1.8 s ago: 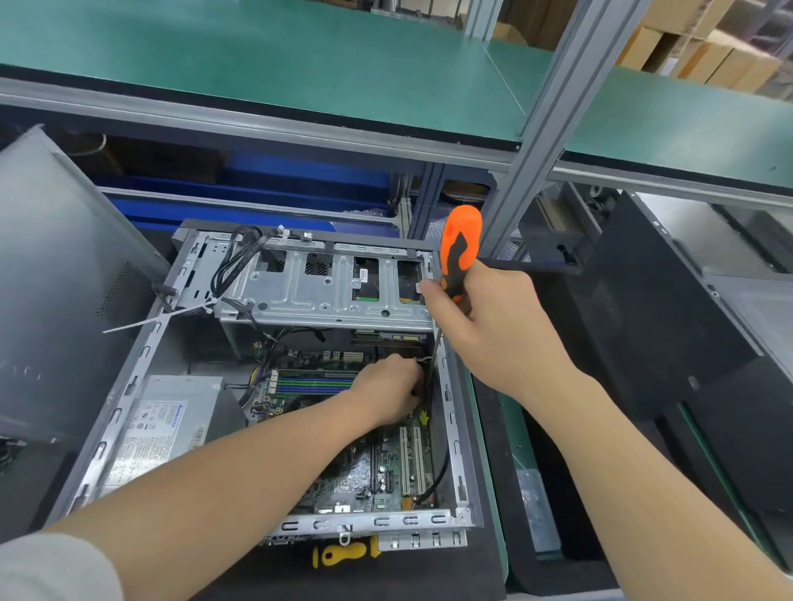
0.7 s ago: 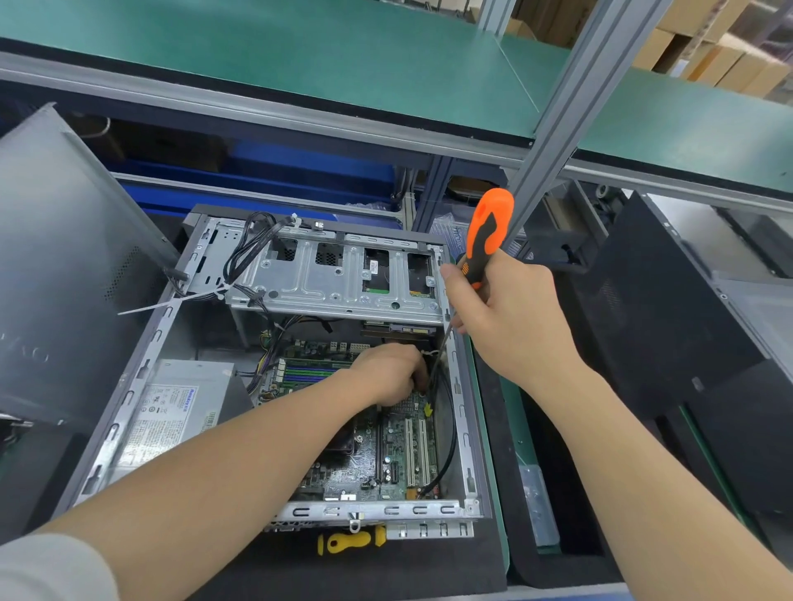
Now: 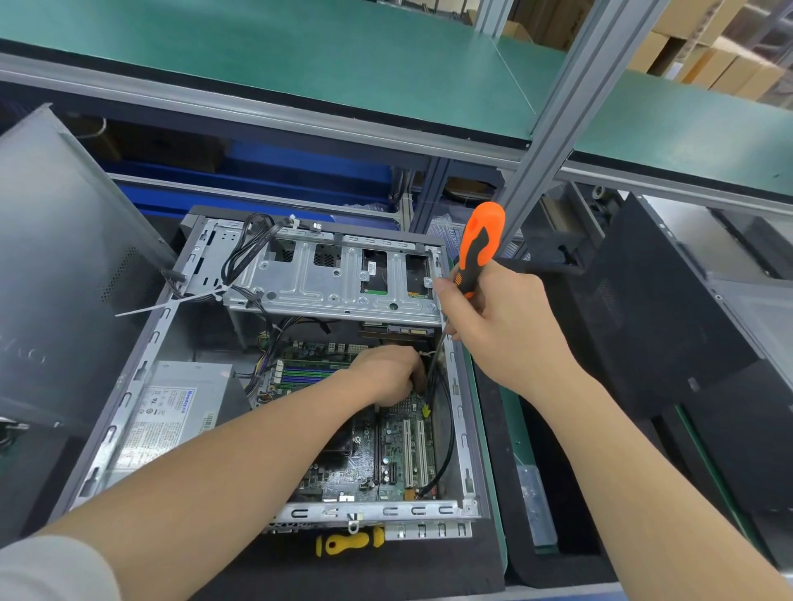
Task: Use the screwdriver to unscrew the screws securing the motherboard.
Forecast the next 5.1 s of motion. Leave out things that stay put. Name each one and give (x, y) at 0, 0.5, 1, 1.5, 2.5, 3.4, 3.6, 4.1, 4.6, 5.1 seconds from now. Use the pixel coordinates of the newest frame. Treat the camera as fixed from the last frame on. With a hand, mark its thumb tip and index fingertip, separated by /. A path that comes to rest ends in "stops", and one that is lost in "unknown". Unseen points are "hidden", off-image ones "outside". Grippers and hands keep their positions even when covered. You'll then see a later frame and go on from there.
orange and black screwdriver: (465, 285) (472, 281) (469, 277) (472, 296) (455, 293) (447, 290) (453, 294) (451, 294) stops
left hand: (401, 374)/(424, 387) (433, 389)/(419, 387) (421, 383)/(422, 380) (430, 395)/(424, 384) (413, 392)/(396, 388) (412, 391)/(405, 389) (413, 390)/(406, 387) (423, 392)/(406, 392) stops
right hand: (441, 275)/(456, 298) (441, 271)/(478, 300) (447, 235)/(482, 233) (492, 285)/(455, 292) (457, 280)/(430, 274) (409, 269)/(450, 252) (400, 225)/(465, 226) (462, 267)/(442, 280) (408, 210)/(471, 215) (454, 278)/(445, 271)

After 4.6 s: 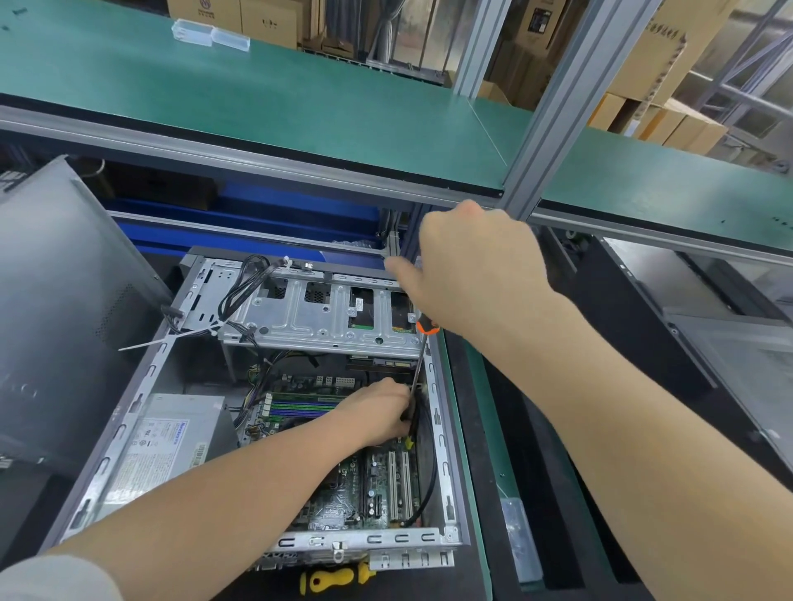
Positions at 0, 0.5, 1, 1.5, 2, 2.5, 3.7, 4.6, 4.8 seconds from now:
orange and black screwdriver: (426, 327) (426, 325) (417, 326) (422, 323) (423, 325) (421, 327) (466, 317) (425, 280) (408, 298)
left hand: (403, 421)/(386, 419) (407, 422)/(389, 421) (405, 421)/(387, 422) (408, 421)/(385, 424) (404, 422)/(390, 422) (400, 425)/(389, 425) (341, 401)/(339, 401) (372, 382)/(375, 397) (392, 387)/(398, 402)
right hand: (391, 255)/(445, 262) (432, 315)/(424, 308) (374, 258)/(421, 265) (405, 289)/(430, 278) (366, 319)/(408, 297) (409, 293)/(412, 285) (459, 297)/(469, 286) (418, 225)/(448, 261) (395, 247)/(424, 270)

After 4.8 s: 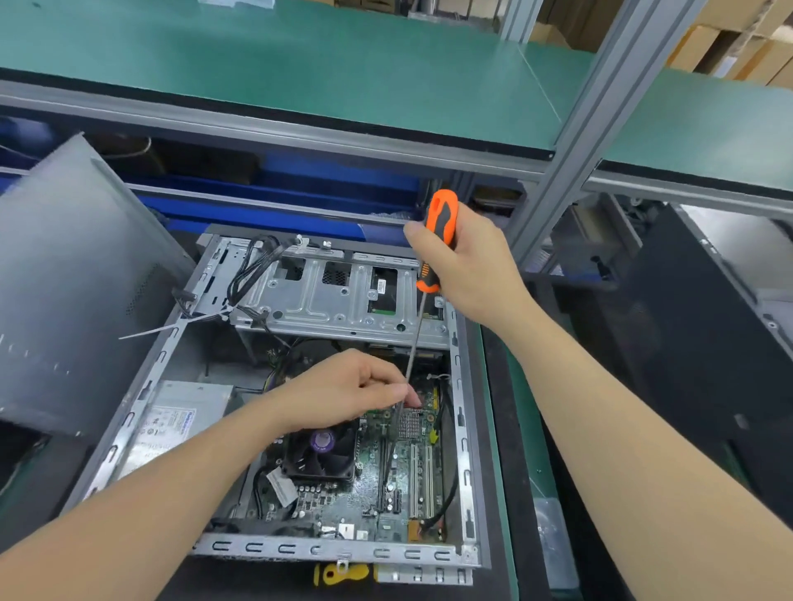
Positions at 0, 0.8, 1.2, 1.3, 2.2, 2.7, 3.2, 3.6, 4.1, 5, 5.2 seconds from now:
orange and black screwdriver: (429, 283) (409, 336) (410, 340) (412, 338) (414, 338) (431, 334) (431, 334) (431, 325) (436, 321) (442, 328) (438, 327)
left hand: (410, 383)/(417, 398) (406, 427)/(401, 442) (408, 431)/(403, 445) (407, 429)/(402, 444) (408, 442)/(409, 450) (371, 484)/(355, 485) (353, 500)/(350, 489) (342, 501)/(344, 500) (360, 498)/(356, 494) (355, 498)/(358, 497) (348, 500)/(351, 500)
right hand: (414, 223)/(447, 250) (392, 286)/(418, 304) (394, 289)/(420, 308) (396, 288)/(419, 307) (397, 286)/(425, 306) (411, 282)/(447, 299) (411, 282)/(446, 299) (410, 274)/(450, 292) (418, 271)/(454, 291) stops

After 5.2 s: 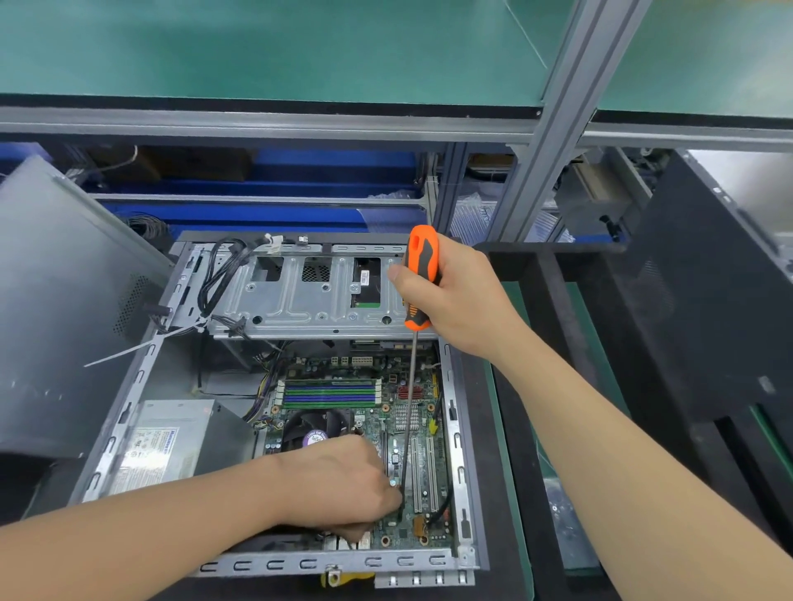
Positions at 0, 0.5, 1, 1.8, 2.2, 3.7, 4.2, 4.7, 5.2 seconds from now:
orange and black screwdriver: (418, 320) (424, 317) (424, 320) (422, 324) (408, 335) (400, 301) (404, 297) stops
left hand: (348, 501)/(350, 502) (352, 502)/(354, 498) (353, 502)/(357, 497) (366, 487)/(348, 493) (392, 486)/(396, 481) (397, 401)/(385, 426) (396, 395)/(385, 419) (397, 400)/(383, 426) (394, 400)/(382, 426)
right hand: (394, 266)/(432, 285) (401, 263)/(440, 284) (401, 262)/(440, 286) (401, 265)/(438, 288) (387, 280)/(426, 299) (364, 500)/(368, 484) (369, 504)/(387, 496) (378, 498)/(381, 495) (377, 499)/(390, 503)

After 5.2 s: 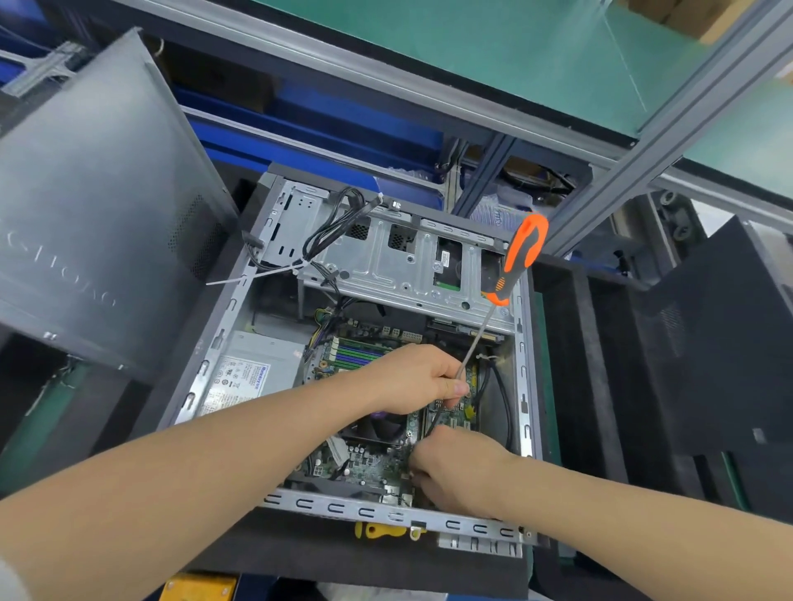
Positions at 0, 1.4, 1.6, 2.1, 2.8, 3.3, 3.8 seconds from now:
orange and black screwdriver: (498, 295) (484, 319) (485, 323) (488, 326) (489, 331) (489, 332) (489, 355)
left hand: (463, 383)/(450, 404) (466, 408)/(454, 424) (468, 411)/(452, 429) (471, 414)/(456, 432) (471, 418)/(461, 439) (475, 419)/(462, 441) (468, 426)/(447, 433)
right hand: (424, 468)/(431, 474) (476, 283)/(499, 278) (478, 284)/(500, 279) (483, 286)/(505, 280) (483, 290)/(500, 277) (483, 291)/(503, 280) (487, 345)/(493, 310)

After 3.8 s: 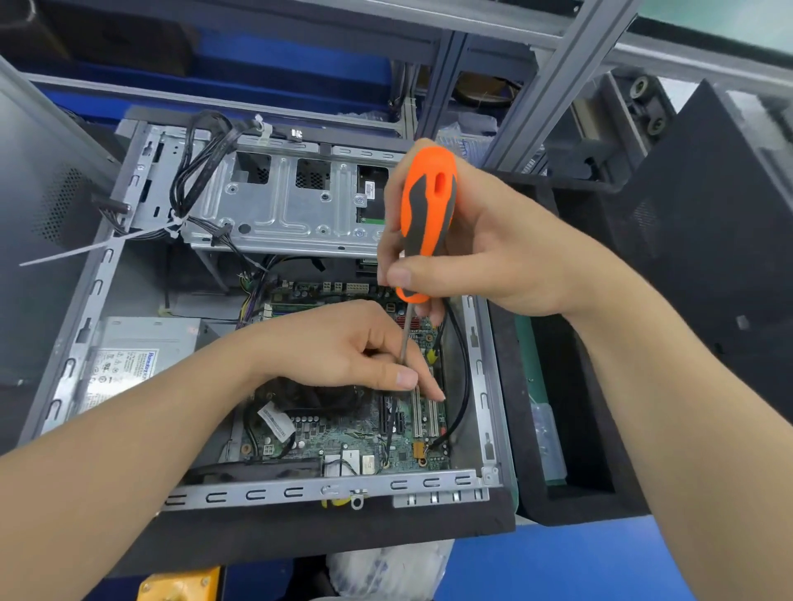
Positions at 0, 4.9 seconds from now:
orange and black screwdriver: (414, 288) (455, 389)
left hand: (410, 372)/(394, 383) (441, 492)/(430, 467)

